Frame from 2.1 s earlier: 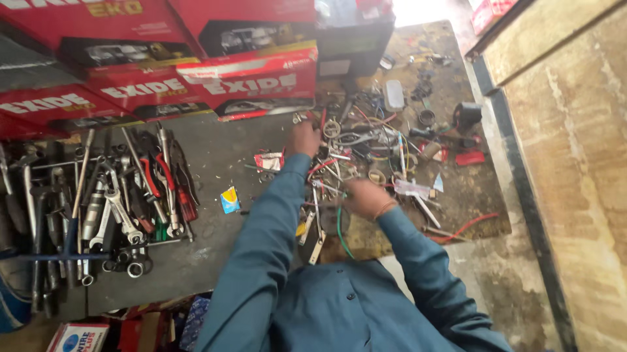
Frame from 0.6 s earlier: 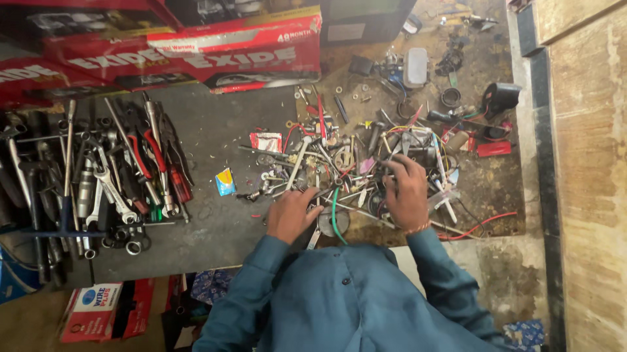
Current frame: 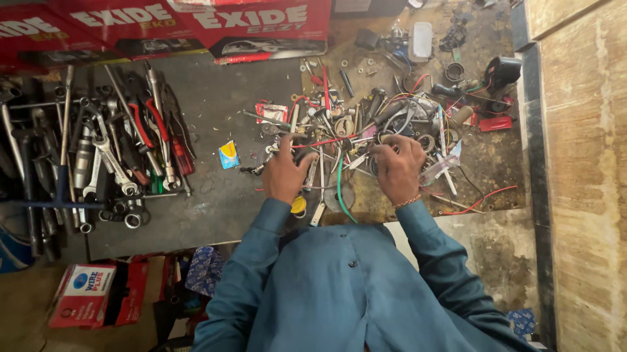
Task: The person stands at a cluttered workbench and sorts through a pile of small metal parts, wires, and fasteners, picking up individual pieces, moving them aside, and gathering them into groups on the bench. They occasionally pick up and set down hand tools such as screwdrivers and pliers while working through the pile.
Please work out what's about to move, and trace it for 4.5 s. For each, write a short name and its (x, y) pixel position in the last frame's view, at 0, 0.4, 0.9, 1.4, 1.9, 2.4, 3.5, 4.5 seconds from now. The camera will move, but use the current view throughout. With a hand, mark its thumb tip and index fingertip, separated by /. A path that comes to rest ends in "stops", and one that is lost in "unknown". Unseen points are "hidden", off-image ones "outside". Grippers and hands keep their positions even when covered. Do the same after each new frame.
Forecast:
bunch of small metal tools: hidden hidden (348, 122) (322, 150) (297, 178) (273, 186) (266, 171) (319, 156)
thin metal socket rods: hidden hidden (423, 157) (418, 112) (425, 117) (469, 119) (398, 172) (399, 198)
pale plastic strip: (294, 119) (294, 119) (294, 119) (294, 119) (294, 119) (294, 119) (256, 167) (261, 180)
left hand: (315, 155)/(297, 137) (339, 111)/(320, 113) (353, 126)/(346, 117) (347, 143)/(347, 145) (298, 169)/(305, 166) (276, 181)/(280, 184) (279, 187)/(280, 170) (318, 177)/(314, 161)
right hand: (375, 156)/(371, 149) (370, 162)/(365, 152) (422, 163)/(408, 161) (420, 129)/(421, 115) (426, 133)/(431, 125) (461, 124)/(457, 122) (410, 161)/(394, 160) (390, 187)/(385, 185)

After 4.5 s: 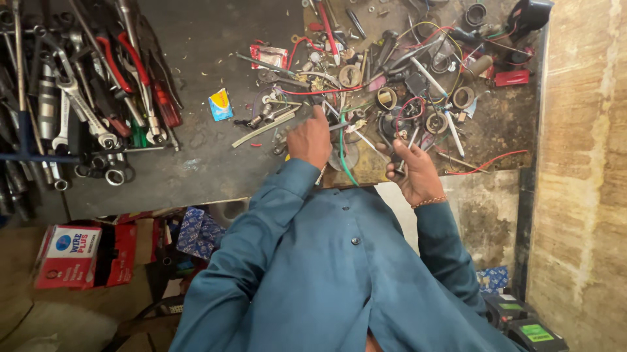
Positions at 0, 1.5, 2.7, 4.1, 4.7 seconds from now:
bunch of small metal tools: (321, 110) (320, 104) (265, 159) (73, 121) hidden
thin metal socket rods: (407, 154) (417, 162) (267, 181) hidden hidden
left hand: (320, 133)/(316, 115) (337, 124)/(331, 122) (263, 150)/(270, 136) (70, 120)/(67, 120) (78, 141)/(48, 143)
right hand: (399, 142)/(393, 141) (421, 164)/(413, 154) (288, 163)/(273, 145) (168, 130)/(168, 125) (279, 183)/(266, 170)

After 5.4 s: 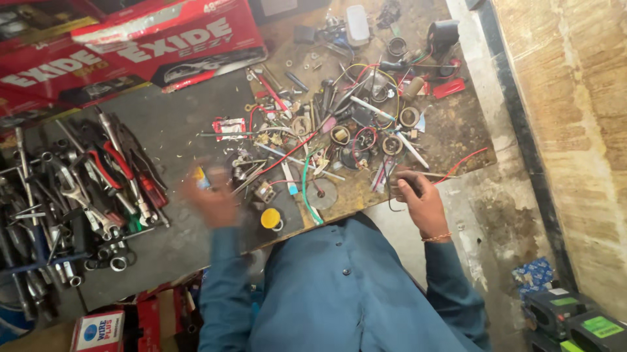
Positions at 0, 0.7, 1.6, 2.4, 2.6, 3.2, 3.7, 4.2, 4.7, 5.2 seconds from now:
dark metal pliers: (345, 98) (334, 93) (332, 130) (239, 257) (225, 256) (148, 265) outside hidden hidden hidden
thin red-handled tool: hidden hidden hidden (458, 126) (442, 125) (401, 80) (381, 106) (195, 143) outside outside
left hand: (218, 172)/(207, 165) (329, 92)/(320, 84) (317, 141)/(307, 146) (242, 281)/(253, 245) (228, 277)/(241, 240) (167, 245)/(154, 245) (27, 232)/outside (33, 237)/(19, 239) (23, 229)/outside (101, 217)/(74, 216)
right hand: (400, 181)/(396, 174) (404, 76)/(398, 69) (450, 104)/(448, 92) (462, 132)/(451, 134) (439, 114)/(432, 124) (395, 94)/(413, 91) (381, 124)/(389, 131) (159, 212)/(151, 215) (186, 265)/(184, 269) (392, 147)/(384, 146)

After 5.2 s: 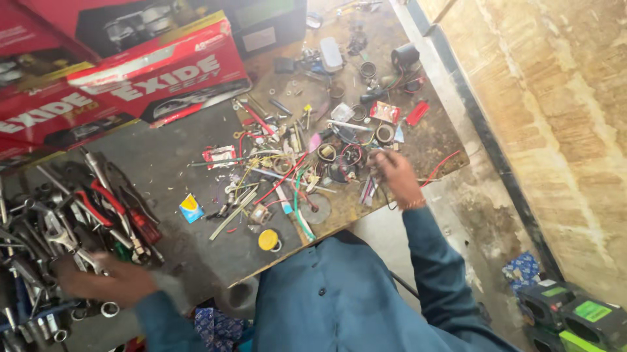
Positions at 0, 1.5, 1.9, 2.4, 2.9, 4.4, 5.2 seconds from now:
long steel socket extension: hidden hidden hidden (74, 173) (97, 162) (122, 154) (112, 151)
left hand: (96, 255)/(66, 257) outside (4, 268)/outside (8, 256)/outside (57, 236)/(20, 241) (68, 233)/outside (87, 256)/(55, 249)
right hand: (378, 155)/(370, 155) (326, 193)/(313, 173) (175, 242)/(168, 233) (24, 271)/(3, 256) (86, 254)/(62, 232) (103, 239)/(73, 239) (88, 226)/(70, 230)

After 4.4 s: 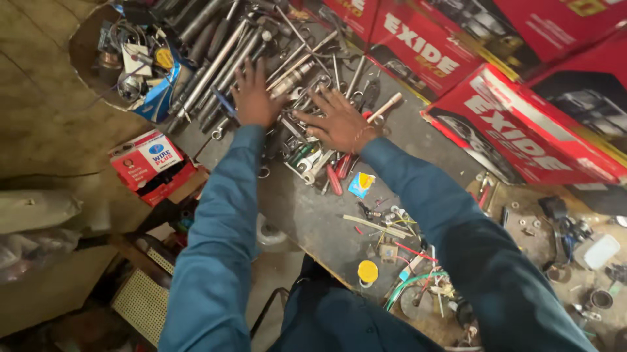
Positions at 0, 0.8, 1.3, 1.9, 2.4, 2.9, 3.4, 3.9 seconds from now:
red-handled pliers: (340, 123) (340, 123) (360, 130) (381, 136) (371, 141) (360, 130) (358, 121) (354, 138)
blue T-handle wrench: (227, 103) (229, 107) (232, 114) (258, 124) (252, 129) (246, 133) (259, 126) (259, 126)
long steel socket extension: (384, 108) (385, 99) (380, 108) (376, 124) (379, 141) (370, 125) (379, 124) (390, 123)
left hand: (293, 98)/(268, 54) (278, 119)/(275, 94) (289, 130)/(282, 103) (305, 155)/(315, 122) (281, 131)/(272, 101) (300, 105)/(287, 86) (333, 193)/(338, 174) (352, 145)/(347, 120)
right hand: (306, 132)/(294, 109) (308, 112)/(297, 99) (305, 133)/(305, 114) (320, 165)/(327, 143) (383, 162)/(398, 147) (333, 160)/(347, 140) (335, 133)/(357, 113) (407, 254)/(402, 243)

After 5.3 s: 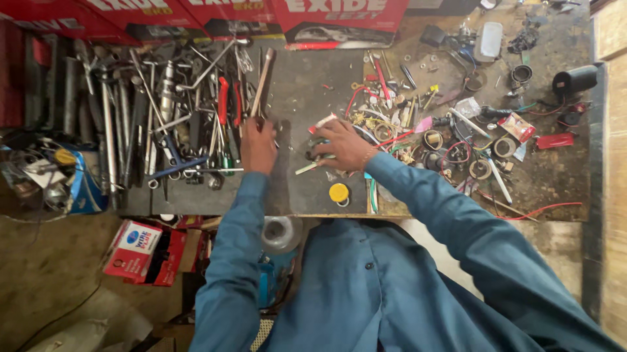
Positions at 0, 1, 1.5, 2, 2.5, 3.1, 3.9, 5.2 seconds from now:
torn red and white packet: (322, 125) (356, 121) stops
grey cutting disc: hidden (407, 190) hidden hidden hidden hidden hidden (430, 200)
pale plastic strip: (312, 166) (364, 157) stops
left hand: (273, 134)/(276, 122) (363, 156)/(359, 134) (341, 162)/(338, 149) (252, 180)/(251, 170) (202, 164)/(200, 165) (170, 200)/(163, 203) (193, 171)/(190, 169) (430, 186)/(429, 171)
right hand: (320, 167)/(315, 155) (416, 193)/(411, 185) (400, 161)/(397, 154) (389, 159)/(389, 147) (390, 160)/(393, 153) (342, 161)/(347, 151) (354, 216)/(353, 209) (424, 220)/(425, 200)

